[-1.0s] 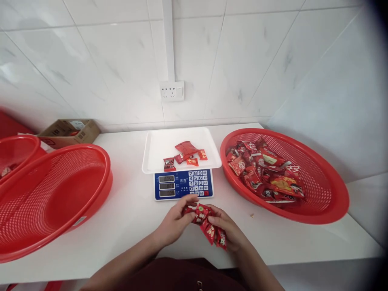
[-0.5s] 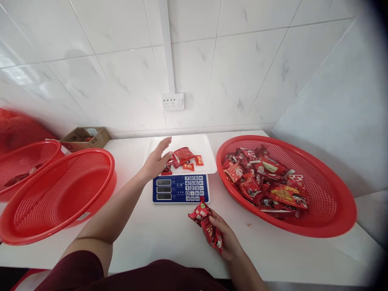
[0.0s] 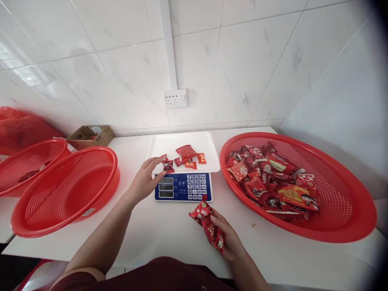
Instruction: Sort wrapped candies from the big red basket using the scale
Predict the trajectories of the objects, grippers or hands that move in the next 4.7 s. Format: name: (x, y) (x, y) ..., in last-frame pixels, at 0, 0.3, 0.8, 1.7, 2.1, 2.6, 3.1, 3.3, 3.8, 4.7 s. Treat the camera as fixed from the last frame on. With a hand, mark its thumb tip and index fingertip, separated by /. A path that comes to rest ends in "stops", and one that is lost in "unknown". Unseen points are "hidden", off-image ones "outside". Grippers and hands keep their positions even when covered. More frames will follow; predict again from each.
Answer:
dark red and silver candy: (169, 167) (169, 167) (169, 167) (167, 162) (162, 155) (131, 166) (99, 177) stops
tiny red wrapped candy: (164, 158) (163, 157) (161, 157) hidden hidden hidden (68, 187) stops
large red candy packet: (186, 151) (186, 151) (186, 151) (186, 151) (186, 151) (186, 151) (188, 155) (188, 152) (91, 159) (84, 178)
left hand: (164, 171)/(165, 160) (171, 166)/(173, 158) (158, 158)/(161, 154) (170, 167)/(173, 157) (161, 157)/(166, 155) (113, 163)/(111, 160) (183, 166)/(197, 153) (181, 158)/(189, 149) (97, 162)/(88, 146) (188, 157)/(196, 158)
right hand: (209, 215)/(202, 205) (209, 215)/(203, 205) (209, 214)/(203, 205) (206, 212)/(201, 204) (207, 212)/(201, 203) (203, 213)/(197, 204) (203, 213)/(197, 204) (203, 213)/(196, 204) (202, 214)/(197, 206) (202, 215)/(199, 213)

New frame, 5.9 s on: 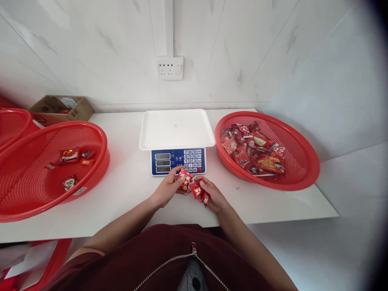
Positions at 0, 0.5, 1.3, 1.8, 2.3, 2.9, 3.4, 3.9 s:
left hand: (186, 176)/(185, 167) (199, 191)/(197, 171) (202, 204)/(207, 198) (201, 206)/(207, 201) stops
right hand: (200, 181)/(196, 181) (196, 186)/(196, 183) (255, 144)/(255, 144) (245, 149)/(246, 142) (243, 143)/(244, 142) (254, 130)/(253, 130) (261, 125)/(258, 125) (249, 146)/(249, 146)

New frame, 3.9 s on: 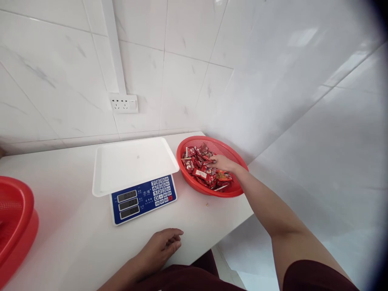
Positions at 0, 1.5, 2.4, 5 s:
left hand: (179, 243)/(184, 235) (179, 247)/(184, 236) (179, 251)/(185, 237) (177, 248)/(184, 237)
right hand: (206, 166)/(206, 165) (184, 145)/(184, 149) (152, 152)/(156, 150) (196, 163)/(197, 161)

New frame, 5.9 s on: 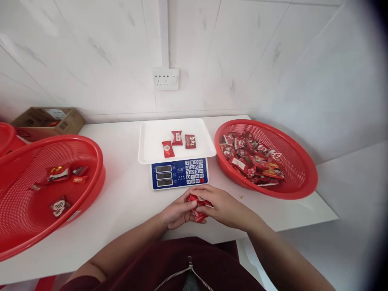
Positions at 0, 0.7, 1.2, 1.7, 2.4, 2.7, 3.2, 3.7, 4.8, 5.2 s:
red candy with round logo: (195, 202) (200, 165) (184, 149) stops
bright red snack packet: (199, 212) (198, 206) (200, 208) (200, 201) (200, 203) (199, 202) (198, 202) (199, 202) (198, 200) (201, 185)
left hand: (196, 200)/(202, 187) (200, 204)/(198, 196) (203, 210)/(196, 198) (203, 205)/(204, 209) (204, 211)/(204, 218) (203, 210)/(204, 216) (203, 209)/(203, 216) (203, 208)/(204, 215) (193, 190)/(194, 204) (185, 184)/(191, 198)
right hand: (201, 207)/(188, 196) (202, 169)/(200, 156) (197, 195)/(195, 192) (202, 191)/(207, 200) (200, 194)/(207, 205) (199, 193)/(206, 204) (200, 194)/(207, 204) (201, 194)/(207, 204) (200, 190)/(204, 203) (207, 178)/(206, 190)

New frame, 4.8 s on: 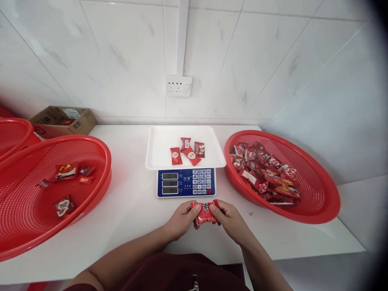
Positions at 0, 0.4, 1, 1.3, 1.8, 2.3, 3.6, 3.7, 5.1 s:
bright red snack packet: (205, 213) (209, 197) (191, 147) stops
left hand: (201, 203)/(201, 218) (193, 196)/(198, 211) (205, 210)/(205, 222) (207, 213)/(205, 222) (208, 215)/(205, 222) (210, 216)/(204, 222) (210, 216)/(206, 222) (211, 217)/(205, 222) (214, 224)/(208, 227)
right hand: (209, 204)/(212, 218) (217, 191)/(215, 204) (205, 193)/(198, 193) (213, 208)/(207, 208) (209, 212)/(204, 212) (211, 213)/(206, 213) (278, 160)/(271, 158) (283, 168)/(279, 166) (260, 171)/(259, 169)

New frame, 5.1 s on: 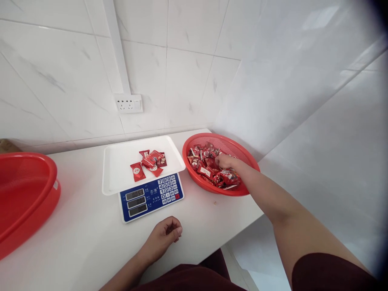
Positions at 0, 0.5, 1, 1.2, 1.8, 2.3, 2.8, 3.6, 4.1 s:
red candy with round logo: (138, 171) (138, 171) (138, 171) (138, 171) (138, 171) (138, 171) (138, 171) (129, 169) hidden
tiny pale candy: hidden hidden hidden (190, 150) (158, 153) stops
left hand: (183, 228)/(180, 233) (184, 228)/(180, 233) (184, 232)/(182, 234) (183, 234)/(182, 236) (184, 235)/(183, 235) (175, 229)/(177, 229) (128, 172)/(127, 168) (133, 161)/(132, 157) (148, 156)/(144, 155)

